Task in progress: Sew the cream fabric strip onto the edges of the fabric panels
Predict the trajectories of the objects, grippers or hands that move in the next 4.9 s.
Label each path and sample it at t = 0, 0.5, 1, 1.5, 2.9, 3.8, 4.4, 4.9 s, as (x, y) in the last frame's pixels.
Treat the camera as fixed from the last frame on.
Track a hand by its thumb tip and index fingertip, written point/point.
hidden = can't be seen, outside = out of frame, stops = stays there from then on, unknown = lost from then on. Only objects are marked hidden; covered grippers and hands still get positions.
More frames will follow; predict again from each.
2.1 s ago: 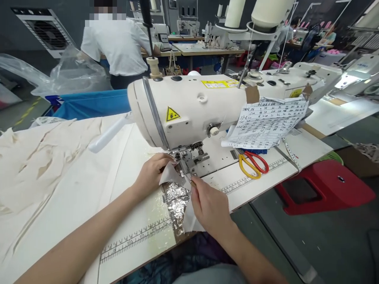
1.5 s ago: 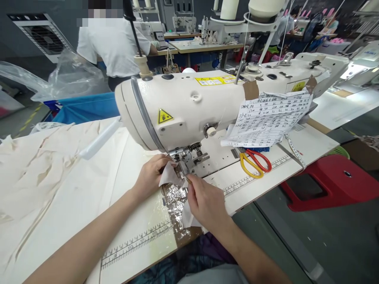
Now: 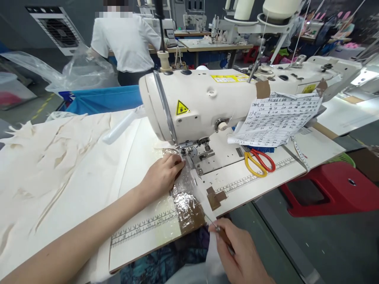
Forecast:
wooden-handled awl: (223, 234) (224, 240) (227, 221) (218, 223) (197, 186) (201, 185) (193, 172) (192, 172)
sheer white fabric panel: (204, 209) (203, 211) (207, 216) (201, 221) (186, 201) (186, 193) (182, 184) (181, 185)
left hand: (178, 167)/(186, 164) (178, 175)/(187, 165) (175, 169)/(186, 161) (179, 168)/(184, 161) (176, 169)/(184, 165) (178, 158)/(180, 162) stops
right hand: (219, 233)/(209, 230) (224, 245)/(211, 233) (216, 226)/(212, 227) (210, 223)/(204, 218) (197, 188)/(190, 184) (199, 188)/(197, 176) (196, 179)/(191, 171) (195, 178)/(190, 169)

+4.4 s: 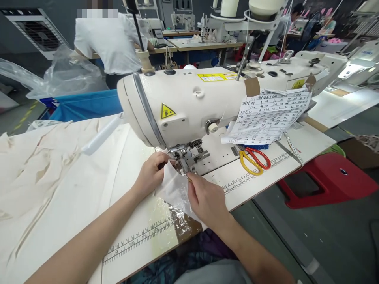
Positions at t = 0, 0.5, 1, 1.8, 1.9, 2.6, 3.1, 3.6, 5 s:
wooden-handled awl: (188, 176) (187, 176) (186, 173) (185, 175) (186, 175) (200, 202) (208, 221) (202, 212) (188, 190)
sheer white fabric panel: (176, 189) (176, 190) (175, 188) (176, 190) (176, 190) (182, 205) (191, 214) (192, 212) (185, 191)
left hand: (175, 162)/(174, 166) (173, 162)/(174, 165) (176, 162)/(173, 165) (172, 163)/(173, 163) (172, 163)/(172, 164) (170, 171)/(180, 168) (175, 181)/(183, 169) (177, 181)/(182, 167) (174, 178)/(178, 165)
right hand: (191, 183)/(186, 174) (191, 182)/(185, 173) (192, 183)/(187, 174) (190, 182)/(185, 172) (190, 182)/(186, 172) (200, 203)/(194, 193) (215, 227)/(202, 216) (210, 216)/(199, 206) (193, 194)/(184, 187)

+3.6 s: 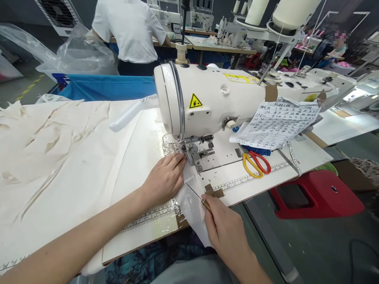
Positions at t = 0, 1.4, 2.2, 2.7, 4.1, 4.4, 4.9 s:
wooden-handled awl: (204, 203) (192, 181) (210, 219) (193, 247) (195, 237) outside outside
sheer white fabric panel: (192, 204) (188, 183) (191, 171) (188, 168) (176, 180) stops
long cream fabric strip: hidden hidden (205, 194) (212, 196) (182, 232) (179, 247) (191, 210)
left hand: (183, 172)/(188, 160) (180, 169)/(185, 157) (178, 129)/(176, 125) (173, 124)/(175, 123) outside outside/(178, 243) (175, 268)/(190, 258)
right hand: (212, 208)/(201, 197) (197, 185)/(189, 178) (206, 218)/(195, 215) (193, 250)/(180, 249) (190, 240)/(183, 226) outside/(177, 281) outside/(182, 240)

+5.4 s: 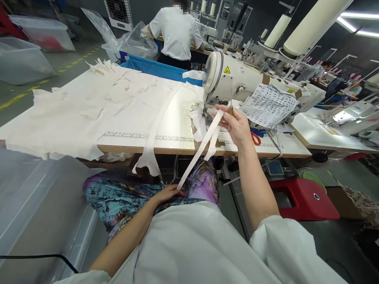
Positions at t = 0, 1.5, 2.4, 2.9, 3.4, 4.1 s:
wooden-handled awl: (232, 111) (221, 130) stops
sheer white fabric panel: (198, 125) hidden (181, 119) (182, 112) (176, 105) (186, 136)
long cream fabric strip: (207, 140) (215, 113) stops
small flat gray metal piece: hidden hidden hidden hidden (215, 126) (183, 117)
right hand: (222, 114)/(219, 109) (223, 130)/(220, 126) (241, 128)/(241, 131) (239, 125)/(238, 128) (216, 127)/(215, 132) (186, 120)/(188, 122)

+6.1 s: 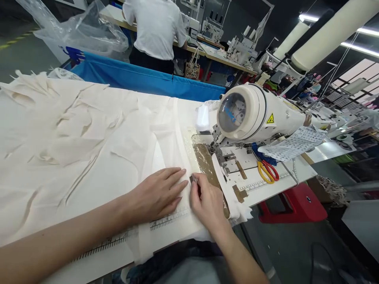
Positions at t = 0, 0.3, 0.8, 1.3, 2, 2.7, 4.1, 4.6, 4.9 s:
sheer white fabric panel: (185, 189) (183, 189) (186, 191) (187, 196) (187, 196) (185, 201) (189, 199) (188, 207) (189, 208)
small flat gray metal piece: (192, 178) (191, 178) (194, 186) (194, 182) (195, 189) (188, 173) (196, 171) (191, 181) (196, 191)
left hand: (180, 196)/(187, 184) (182, 197)/(187, 185) (181, 197)/(188, 186) (180, 197)/(188, 185) (180, 200)/(187, 186) (175, 189)/(182, 177) (176, 195)/(182, 180) (176, 201)/(184, 183) (176, 200)/(184, 183)
right hand: (196, 183)/(191, 177) (195, 182)/(190, 178) (198, 192)/(192, 188) (198, 187)/(192, 181) (200, 195)/(194, 193) (192, 177)/(187, 172) (200, 175)/(194, 171) (195, 185)/(189, 180) (201, 195)/(194, 193)

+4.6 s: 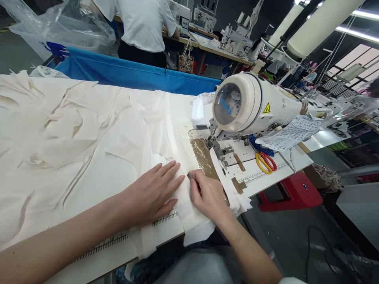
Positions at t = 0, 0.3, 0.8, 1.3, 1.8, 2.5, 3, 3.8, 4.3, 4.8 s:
sheer white fabric panel: (188, 201) (190, 202) (182, 191) (182, 192) (183, 190) (182, 186) (185, 188) (188, 193) (185, 182) (182, 180)
small flat gray metal piece: (189, 176) (196, 185) (186, 168) (186, 168) (191, 177) (188, 175) (195, 185) (193, 184) (192, 182) (191, 179)
left hand: (176, 197)/(183, 178) (176, 196)/(183, 178) (174, 186)/(181, 173) (176, 187)/(182, 174) (176, 187)/(183, 175) (177, 197)/(186, 182) (177, 195)/(186, 183) (180, 205)/(191, 190) (177, 195)/(186, 183) (179, 199)/(187, 185)
right hand: (194, 180)/(188, 175) (200, 189)/(194, 188) (189, 171)/(184, 167) (190, 175)/(185, 172) (196, 180)/(190, 176) (193, 179)/(187, 176) (199, 188)/(192, 187) (198, 188)/(191, 184) (198, 187)/(190, 183) (195, 183)/(189, 179)

